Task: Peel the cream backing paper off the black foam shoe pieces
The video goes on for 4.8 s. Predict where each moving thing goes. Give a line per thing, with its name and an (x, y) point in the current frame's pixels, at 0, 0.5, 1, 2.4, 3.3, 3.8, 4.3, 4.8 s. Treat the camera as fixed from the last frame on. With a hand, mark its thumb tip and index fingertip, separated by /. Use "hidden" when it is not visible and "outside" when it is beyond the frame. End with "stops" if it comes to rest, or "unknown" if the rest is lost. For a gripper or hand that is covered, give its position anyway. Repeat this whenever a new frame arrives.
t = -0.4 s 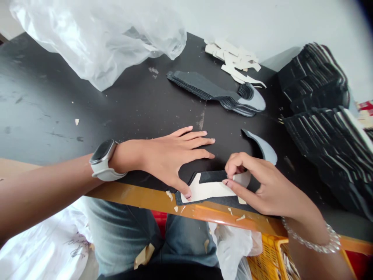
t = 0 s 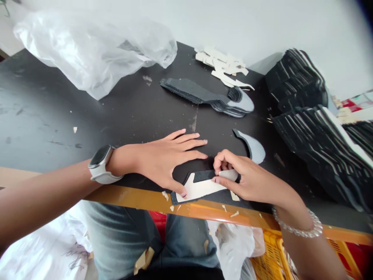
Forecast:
black and grey foam shoe piece: (211, 175) (231, 168) (244, 169) (223, 156) (224, 164) (231, 169) (231, 168) (228, 165)
white adhesive strip: (216, 184) (220, 182) (223, 182) (214, 163) (212, 163) (208, 166) stops
left hand: (187, 198)/(209, 159) (187, 198)/(208, 159) (187, 197)/(208, 158) (197, 174)/(212, 166) (199, 169)/(209, 169) (200, 169)/(200, 164) (198, 171)/(203, 164) (197, 170)/(208, 168)
right hand: (217, 177)/(219, 172) (217, 177)/(229, 168) (228, 172)/(232, 174) (227, 159)/(225, 162) (222, 160)/(223, 160) (217, 167)/(226, 166) (216, 164)/(227, 164) (216, 161)/(223, 161)

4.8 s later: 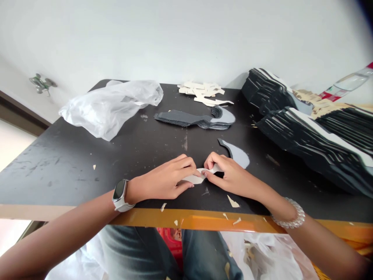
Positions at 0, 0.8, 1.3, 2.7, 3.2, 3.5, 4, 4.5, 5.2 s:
black and grey foam shoe piece: (217, 174) (216, 175) (217, 172) (217, 173) (218, 173) (214, 174) (209, 171) (316, 135) (332, 135)
white adhesive strip: (199, 177) (198, 178) (201, 177) (205, 174) (204, 174) (200, 173) (205, 178) (311, 125) (331, 127)
left hand: (192, 184)/(201, 180) (193, 184)/(203, 177) (193, 184)/(199, 180) (193, 184)/(203, 184) (193, 183)/(201, 177) (191, 177)/(203, 168) (182, 152)/(188, 144) (185, 158)/(191, 153) (182, 158)/(185, 153)
right hand: (207, 173)/(213, 172) (204, 174)/(211, 172) (212, 170)/(214, 171) (219, 167)/(222, 169) (221, 165)/(226, 161) (200, 184)/(197, 167) (210, 183)/(210, 166) (316, 131)/(329, 129) (207, 127)/(210, 114)

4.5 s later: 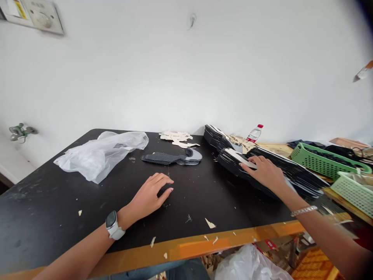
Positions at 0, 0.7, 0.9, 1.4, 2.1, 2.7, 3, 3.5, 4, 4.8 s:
black and grey foam shoe piece: (173, 157) (173, 157) (172, 159) (182, 175) (203, 190) stops
white adhesive strip: hidden hidden hidden hidden (187, 144) (177, 178) (181, 188) (184, 192) (181, 178) (197, 173)
cream backing paper: hidden hidden hidden hidden hidden hidden hidden hidden (174, 182) (167, 171)
left hand: (171, 189)/(174, 185) (168, 190)/(170, 186) (168, 189)/(170, 186) (168, 190)/(169, 177) (169, 192)/(173, 189) (168, 177)/(166, 182) (174, 186)/(168, 193) (174, 184)/(169, 194) (169, 182)/(164, 190) (151, 166)/(149, 173)
right hand: (244, 163)/(250, 161) (184, 164)/(185, 155) (182, 160)/(181, 156) (195, 175)/(194, 168) (177, 146)/(178, 142) (183, 175)/(176, 172) (175, 193)/(171, 187) (176, 192)/(170, 193) (185, 177)/(182, 186) (211, 162)/(210, 167)

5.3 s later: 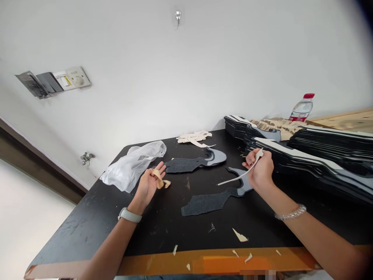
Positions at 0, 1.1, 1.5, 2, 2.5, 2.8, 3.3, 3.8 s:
white adhesive strip: (244, 174) (203, 199) (210, 196) (214, 204) stops
left hand: (156, 169)/(156, 173) (191, 201)/(193, 182) (191, 197)/(188, 196) (191, 200)/(188, 212) stops
right hand: (256, 150)/(255, 153) (201, 192)/(200, 189) (206, 190)/(210, 195) (209, 194)/(210, 190) stops

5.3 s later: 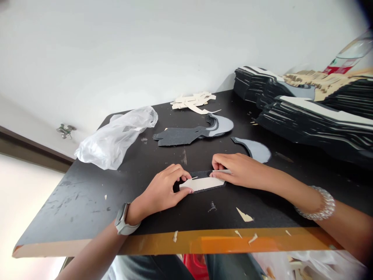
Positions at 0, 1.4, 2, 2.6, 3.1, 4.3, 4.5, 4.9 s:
black and grey foam shoe piece: (208, 174) (217, 181) (215, 184) (217, 180) (225, 177) (217, 178) (217, 178) (215, 180)
white adhesive strip: (213, 182) (205, 189) (203, 191) (206, 189) (242, 159) (215, 189) (215, 190) (207, 191)
left hand: (190, 187)/(190, 182) (197, 197)/(195, 192) (198, 199)/(192, 193) (196, 199)/(193, 192) (195, 198)/(194, 193) (199, 199)/(193, 190) (198, 198)/(193, 191) (193, 190)/(192, 192)
right hand: (213, 174)/(220, 173) (203, 183)/(198, 182) (203, 185)/(197, 187) (205, 184)/(208, 185) (241, 143)/(243, 143) (201, 182)/(193, 168) (200, 182)/(193, 169) (202, 181)/(192, 177)

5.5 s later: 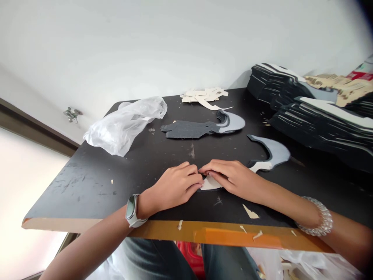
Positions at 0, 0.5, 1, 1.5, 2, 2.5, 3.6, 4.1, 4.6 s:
black and grey foam shoe piece: (227, 180) (226, 175) (223, 176) (223, 174) (209, 172) (235, 178) (228, 169) (229, 168) (231, 165)
white adhesive strip: (214, 184) (216, 183) (213, 185) (215, 185) (244, 164) (234, 173) stops
left hand: (202, 184)/(200, 186) (202, 184)/(200, 186) (202, 185)/(204, 183) (202, 185)/(207, 182) (202, 188)/(205, 184) (207, 191)/(209, 183) (221, 212)/(226, 181) (223, 212)/(224, 180) (222, 219)/(226, 179)
right hand: (211, 174)/(200, 176) (211, 172)/(201, 160) (211, 175)/(201, 162) (208, 170)/(205, 162) (211, 174)/(212, 173) (231, 160)/(230, 152) (230, 168)/(239, 169) (230, 169)/(237, 169) (231, 168)/(244, 164)

